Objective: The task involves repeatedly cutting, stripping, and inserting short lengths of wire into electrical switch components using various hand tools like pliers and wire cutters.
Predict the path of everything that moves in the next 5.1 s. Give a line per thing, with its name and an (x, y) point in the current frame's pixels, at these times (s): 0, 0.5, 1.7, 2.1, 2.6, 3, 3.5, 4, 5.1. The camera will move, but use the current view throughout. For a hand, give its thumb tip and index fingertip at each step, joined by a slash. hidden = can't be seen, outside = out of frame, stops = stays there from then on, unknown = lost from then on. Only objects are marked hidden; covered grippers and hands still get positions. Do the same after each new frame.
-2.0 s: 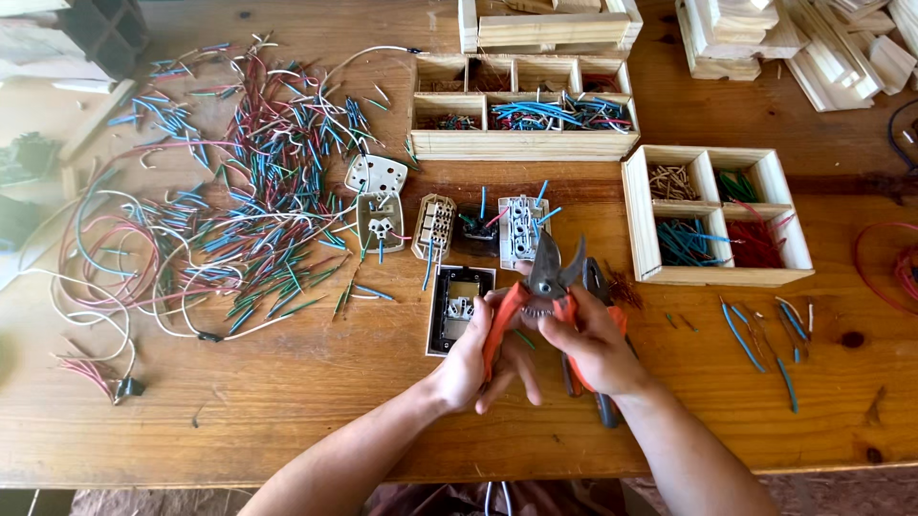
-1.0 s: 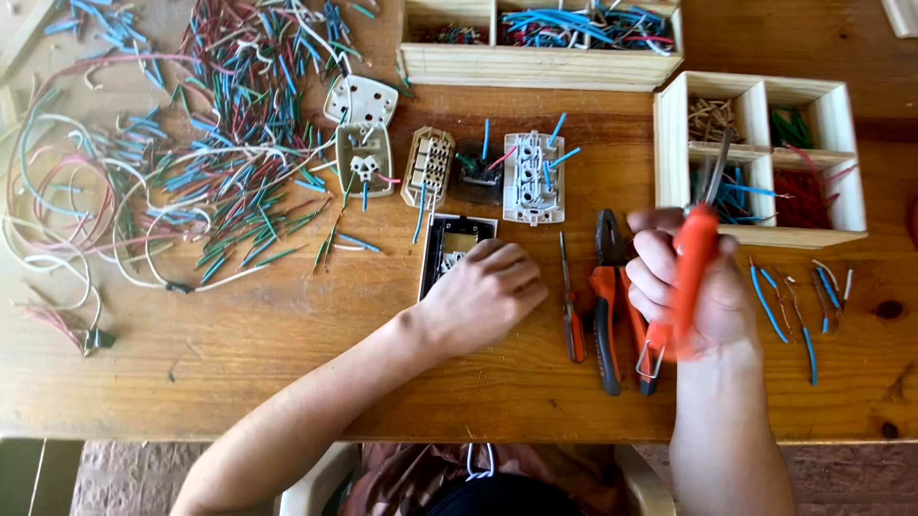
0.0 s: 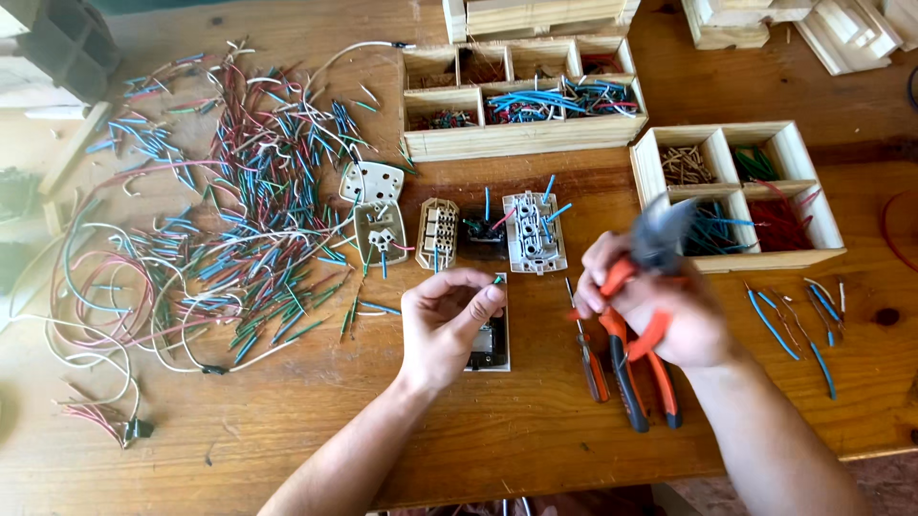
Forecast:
orange-handled pruning shears: (648, 269) (556, 314) (561, 325) (560, 326) (563, 330) (563, 334) (561, 332) stops
short green wire piece: (498, 281) (508, 284) (517, 291) (517, 292) (520, 295) (522, 298) (522, 296) (521, 296) (515, 292)
left hand: (499, 292)/(494, 281) (510, 302)/(501, 290) (511, 305)/(514, 299) (513, 305)/(513, 300) (514, 308)/(513, 303) (515, 310)/(513, 306) (515, 308)/(511, 299) (511, 310)/(511, 296) (501, 302)/(507, 299)
right hand: (640, 276)/(597, 275) (540, 319)/(540, 303) (549, 328)/(549, 308) (548, 328)/(548, 307) (549, 328)/(550, 314) (548, 332)/(548, 317) (549, 330)/(549, 321) (556, 336)/(554, 315) (541, 323)/(547, 310)

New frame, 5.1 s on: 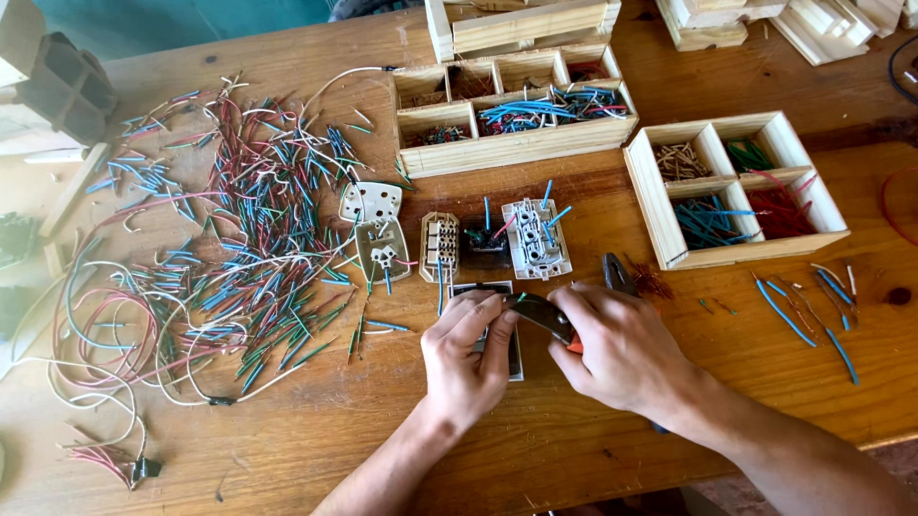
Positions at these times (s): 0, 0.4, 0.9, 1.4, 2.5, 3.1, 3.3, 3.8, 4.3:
orange-handled pruning shears: (565, 331) (566, 328) (567, 327) (594, 311) (637, 281) (594, 308) (590, 333) (580, 327) (590, 314)
short green wire piece: (519, 298) (517, 300) (522, 295) (524, 304) (531, 313) (524, 307) (529, 314) stops
left hand: (506, 309)/(512, 305) (510, 310)/(522, 319) (514, 311)/(516, 298) (523, 315)/(485, 239) (528, 325)/(541, 333) (513, 317)/(535, 323) (521, 321)/(543, 328) stops
right hand: (548, 328)/(553, 315) (555, 337)/(555, 306) (560, 335)/(560, 307) (573, 314)/(566, 324) (613, 270)/(603, 267) (584, 313)/(574, 316) (581, 337)/(571, 338) (572, 327)/(571, 318) (561, 313)/(554, 314)

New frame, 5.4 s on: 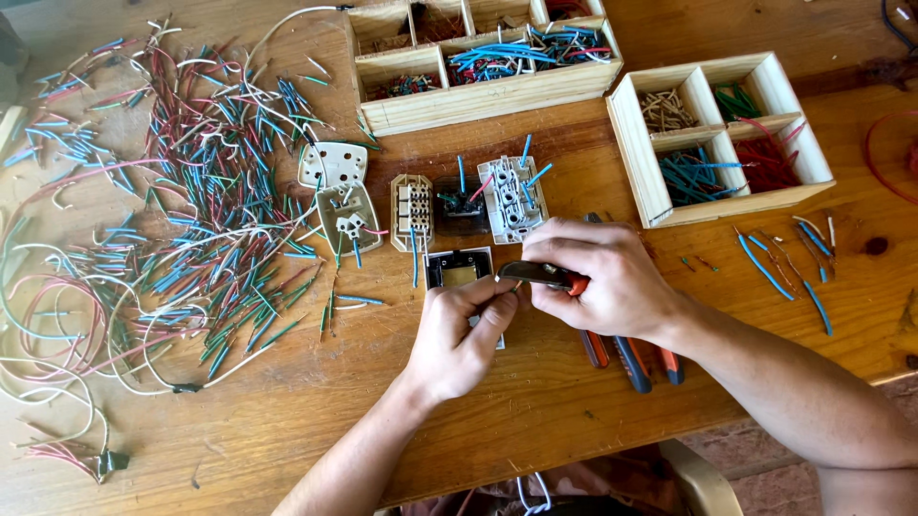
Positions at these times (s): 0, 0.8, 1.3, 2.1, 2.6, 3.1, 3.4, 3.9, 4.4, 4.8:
orange-handled pruning shears: (568, 281) (586, 262) (567, 278) (568, 284) (574, 272) (551, 301) (542, 300) stops
short green wire piece: (516, 287) (512, 282) (508, 282) (509, 282) (515, 283) (509, 279) (529, 299) (538, 299) (534, 291) (529, 295)
left hand: (506, 293)/(525, 306) (503, 293)/(527, 291) (504, 292)/(527, 295) (504, 291)/(524, 297) (512, 292)/(528, 286) (519, 291)/(521, 278) (535, 311)/(540, 305) (529, 309)/(544, 304) (527, 293)/(527, 284) (520, 294)/(529, 286)
right hand: (530, 275)/(512, 268) (556, 253)/(546, 249) (549, 271)/(542, 252) (542, 276)/(537, 262) (550, 272)/(545, 244) (546, 282)/(530, 243) (559, 283)/(536, 293) (553, 294)/(537, 296) (548, 286)/(534, 290) (541, 287)/(531, 294)

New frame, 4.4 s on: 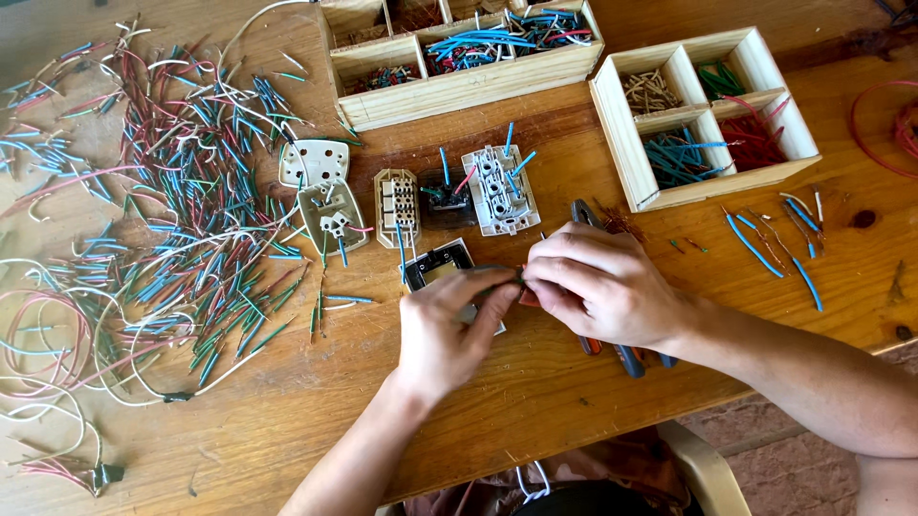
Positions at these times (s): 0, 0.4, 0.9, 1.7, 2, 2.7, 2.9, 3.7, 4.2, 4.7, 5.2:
orange-handled pruning shears: (526, 291) (526, 291) (526, 291) (526, 291) (526, 291) (526, 291) (526, 291) (526, 291) (526, 291) (526, 291) (551, 288)
orange and gray combination pliers: (610, 284) (610, 284) (610, 284) (610, 284) (610, 284) (610, 284) (610, 284) (610, 284) (610, 284) (610, 284) (617, 261)
left hand: (514, 283)/(514, 274) (507, 285)/(516, 276) (511, 292)/(520, 299) (509, 287)/(518, 286) (499, 291)/(509, 278) (504, 289)/(516, 279) (503, 290)/(518, 277) (501, 289)/(522, 279) (509, 282)/(518, 271) (519, 287)/(527, 283) (584, 318)/(569, 316)
right hand: (534, 276)/(520, 280) (527, 277)/(518, 284) (514, 289)/(508, 283) (525, 275)/(517, 280) (520, 276)/(509, 276) (523, 278)/(511, 279) (523, 275)/(510, 276) (530, 276)/(519, 276) (592, 244)/(589, 249) (643, 280)/(651, 248) (598, 324)/(630, 237)

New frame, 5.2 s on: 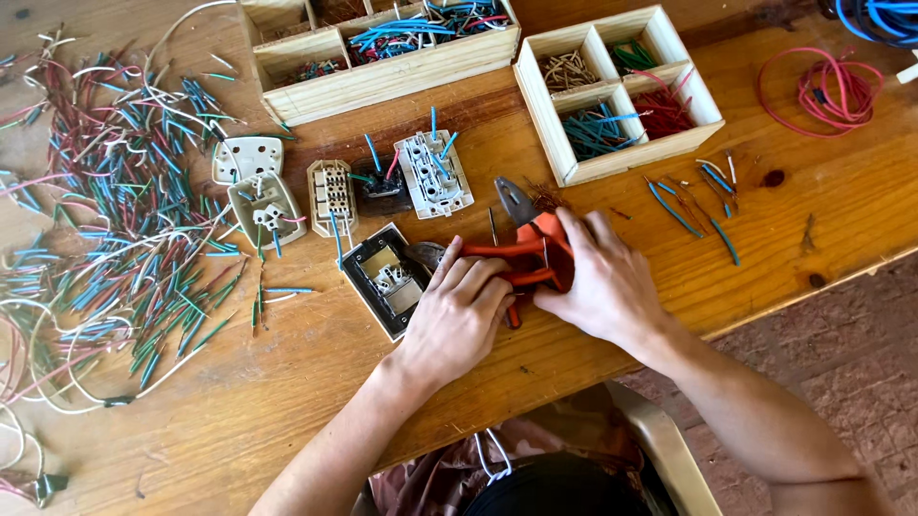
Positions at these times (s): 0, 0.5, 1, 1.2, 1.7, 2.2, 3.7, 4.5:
short green wire piece: hidden hidden hidden hidden (485, 289) (468, 295) (447, 297) (447, 298)
orange and gray combination pliers: (542, 235) (570, 227) (579, 237) (601, 250) (586, 243) (570, 250) (550, 263) (543, 264)
left hand: (514, 291)/(502, 292) (502, 304)/(495, 306) (515, 315)/(505, 313) (497, 294)/(499, 295) (478, 299)/(483, 298) (459, 302)/(467, 307) (438, 306)/(443, 296) (440, 311)/(440, 293)
right hand: (535, 298)/(560, 213) (575, 283)/(585, 201) (599, 281)/(557, 234) (588, 277)/(577, 270) (591, 239)/(552, 220) (562, 244)/(542, 228) (578, 258)/(533, 247) (569, 253)/(531, 245)

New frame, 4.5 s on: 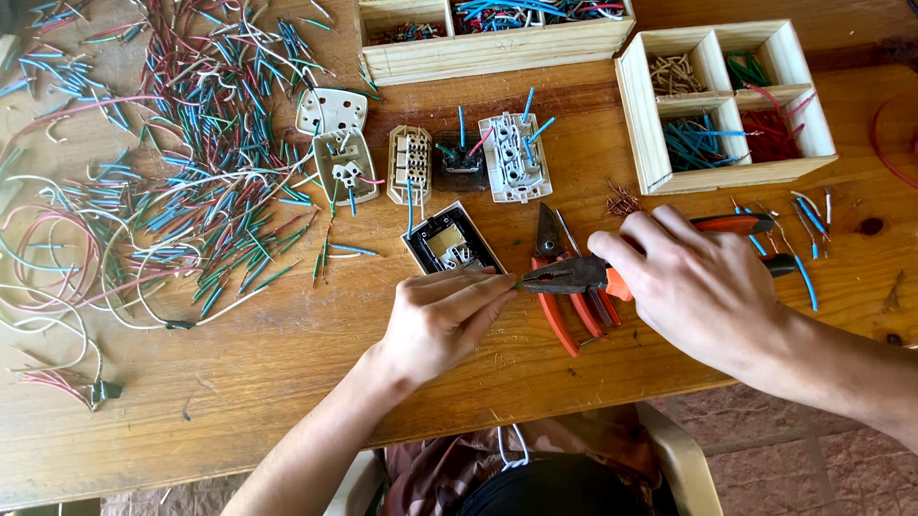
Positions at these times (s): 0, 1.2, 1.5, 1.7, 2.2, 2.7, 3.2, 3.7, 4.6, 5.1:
short green wire piece: (518, 285) (512, 279) (508, 280) (510, 281) (509, 283) (510, 283) (502, 278) (499, 276) (506, 264) (500, 261)
orange and gray combination pliers: (625, 269) (617, 266) (618, 268) (617, 268) (619, 267) (621, 270) (613, 263) (612, 258) (612, 246) (608, 247)
left hand: (508, 297)/(512, 279) (509, 289)/(509, 279) (494, 280)/(499, 307) (502, 290)/(501, 303) (498, 293)/(497, 287) (498, 295)/(501, 285) (492, 289)/(495, 281) (487, 274)/(495, 298) (500, 264)/(503, 277) (492, 272)/(493, 255)
right hand: (646, 262)/(607, 248) (636, 263)/(598, 246) (630, 260)/(601, 247) (629, 259)/(600, 246) (634, 258)/(599, 243) (638, 265)/(600, 248) (637, 261)/(596, 240) (632, 261)/(594, 245) (639, 247)/(588, 221) (629, 248)/(595, 238)

